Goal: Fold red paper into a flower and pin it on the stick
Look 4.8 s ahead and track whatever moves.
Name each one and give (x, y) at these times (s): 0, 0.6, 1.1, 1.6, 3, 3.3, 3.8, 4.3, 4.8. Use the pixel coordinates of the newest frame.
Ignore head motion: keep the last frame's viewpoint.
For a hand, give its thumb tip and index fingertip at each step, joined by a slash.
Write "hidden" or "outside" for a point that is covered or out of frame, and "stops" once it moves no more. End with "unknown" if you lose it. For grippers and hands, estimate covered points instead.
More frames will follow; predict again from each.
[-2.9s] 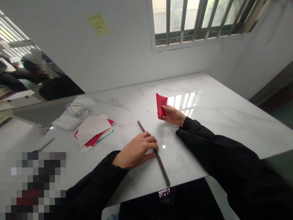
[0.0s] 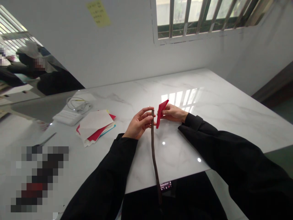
red paper sheet: (162, 111) (160, 114) (160, 114) (154, 114) (138, 108) (137, 107) (144, 101) stops
brown wooden stick: (154, 160) (155, 161) (156, 160) (155, 161) (151, 150) (152, 147) (157, 138) (155, 137) (155, 137)
small metal pin: hidden hidden hidden hidden (139, 107) (137, 106) (144, 100) stops
left hand: (154, 118)/(153, 109) (158, 121)/(156, 112) (158, 121)/(157, 113) (153, 116)/(154, 112) (138, 108)/(138, 109) (137, 108)/(135, 109) (147, 114)/(147, 110) (151, 116)/(149, 110) (152, 116)/(147, 113)
right hand: (162, 113)/(159, 113) (159, 116)/(157, 115) (159, 116)/(157, 116) (156, 115)/(153, 114) (147, 117)/(149, 121) (145, 135)/(148, 139) (149, 126)/(154, 128) (150, 119)/(155, 122) (166, 98)/(163, 96)

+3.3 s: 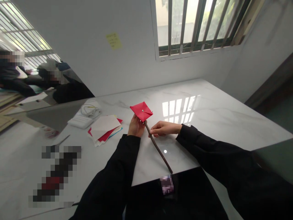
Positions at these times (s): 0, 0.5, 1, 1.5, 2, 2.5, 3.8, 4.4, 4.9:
red paper sheet: (142, 111) (148, 106) (149, 105) (148, 105) (148, 105) (148, 105) (151, 106) (153, 106) (158, 107)
brown wooden stick: (156, 145) (160, 138) (158, 137) (158, 138) (157, 137) (156, 137) (155, 138) (156, 137) (150, 138)
small metal pin: (142, 111) (149, 105) (149, 105) (149, 105) (149, 105) (149, 105) (151, 106) (153, 106) (158, 107)
left hand: (142, 112)/(141, 113) (151, 117)/(150, 114) (154, 119)/(152, 114) (155, 119)/(150, 117) (155, 119)/(149, 117) (154, 118)/(149, 116) (155, 119)/(151, 117) (156, 119)/(152, 116) (156, 119)/(154, 116)
right hand: (149, 134)/(151, 139) (152, 127)/(156, 130) (154, 121)/(157, 125) (167, 104)/(164, 102) (165, 104)/(166, 117) (159, 109)/(155, 119) (166, 103)/(164, 113) (160, 109)/(159, 116) (167, 104)/(166, 104)

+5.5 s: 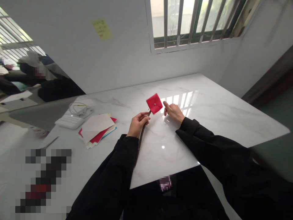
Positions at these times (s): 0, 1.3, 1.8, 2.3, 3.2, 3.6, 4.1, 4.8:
red paper sheet: (154, 104) (153, 104) (153, 103) (153, 104) (152, 101) (152, 101) (156, 103) (139, 97)
brown wooden stick: (141, 137) (141, 137) (141, 135) (141, 136) (141, 135) (140, 134) (141, 135) (153, 128)
small metal pin: (155, 104) (154, 104) (155, 103) (154, 104) (153, 100) (153, 101) (156, 103) (139, 97)
left hand: (151, 117)/(149, 114) (150, 116)/(148, 113) (150, 116)/(148, 112) (150, 116)/(148, 112) (149, 114)/(148, 111) (148, 114)/(147, 111) (151, 116)/(150, 113) (147, 114)/(144, 109)

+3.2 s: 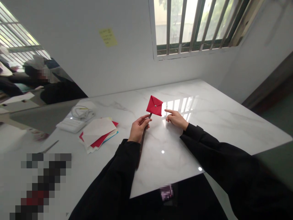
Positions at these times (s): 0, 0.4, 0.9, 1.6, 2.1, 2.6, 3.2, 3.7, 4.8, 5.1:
red paper sheet: (155, 106) (154, 106) (158, 108) (141, 102) (141, 111) (140, 112) (144, 116) (144, 117) (147, 118) (147, 118)
brown wooden stick: (142, 139) (142, 139) (143, 140) (155, 133) (161, 137) (162, 139) (164, 145) (166, 147) (167, 153) (165, 155)
small metal pin: (156, 105) (155, 106) (159, 108) (141, 101) (141, 110) (140, 112) (144, 116) (144, 117) (147, 118) (147, 118)
left hand: (151, 119)/(150, 115) (151, 119)/(149, 115) (153, 121)/(152, 117) (150, 119)/(147, 113) (141, 115)/(140, 115) (138, 113)/(138, 113) (143, 115)/(144, 114) (144, 116)/(145, 117) (146, 117)/(148, 117) (146, 117)/(148, 116)
right hand: (169, 119)/(164, 110) (168, 120)/(163, 124) (172, 118)/(167, 120) (156, 129)/(154, 135) (158, 139)/(160, 143) (160, 142)/(161, 145) (156, 127)/(154, 129) (153, 113)/(151, 117) (154, 119)/(153, 117) (153, 119)/(153, 117)

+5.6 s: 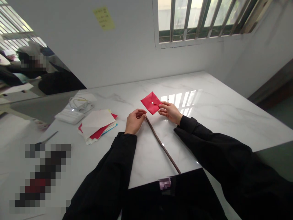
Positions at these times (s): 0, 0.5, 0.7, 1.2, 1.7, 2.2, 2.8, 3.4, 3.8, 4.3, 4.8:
red paper sheet: (152, 103) (149, 107) (147, 110) (147, 110) (150, 111) (151, 112) (151, 113) (152, 113) (151, 113) (148, 110) (146, 107)
small metal pin: (152, 103) (149, 107) (148, 110) (148, 110) (150, 111) (151, 113) (150, 114) (151, 113) (152, 108) (168, 104) hidden
left hand: (148, 115)/(146, 113) (147, 108)/(146, 107) (150, 111)/(148, 109) (148, 111)/(145, 108) (151, 112)/(149, 108) (152, 113)/(149, 109) (152, 113)/(149, 111) (152, 113)/(150, 111) (151, 113)/(149, 111) (145, 108)/(144, 108) (148, 111)/(142, 104)
right hand: (158, 106)/(159, 104) (155, 107)/(156, 105) (154, 109)/(155, 107) (154, 110)/(154, 108) (151, 114)/(151, 111) (152, 114)/(151, 112) (151, 115)/(151, 113) (151, 115)/(151, 113) (152, 109)/(153, 108) (169, 105)/(168, 104) (151, 110)/(152, 99)

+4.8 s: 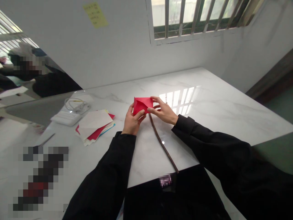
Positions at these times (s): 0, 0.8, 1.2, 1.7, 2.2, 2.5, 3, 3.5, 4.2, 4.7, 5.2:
left hand: (145, 110)/(139, 103) (143, 109)/(138, 108) (140, 107)/(137, 106) (136, 109)/(127, 106) (138, 110)/(131, 100) (142, 110)/(134, 98) (145, 113)/(142, 104) (141, 111)/(137, 104) (145, 112)/(144, 105) (138, 109)/(137, 104) (140, 109)/(136, 103)
right hand: (148, 109)/(149, 98) (152, 103)/(152, 106) (155, 103)/(158, 96) (159, 108)/(151, 101) (156, 109)/(151, 106) (159, 107)/(152, 100) (159, 105)/(154, 97) (158, 105)/(155, 98) (157, 103)/(155, 102) (157, 102)/(156, 100) (156, 102)/(155, 99)

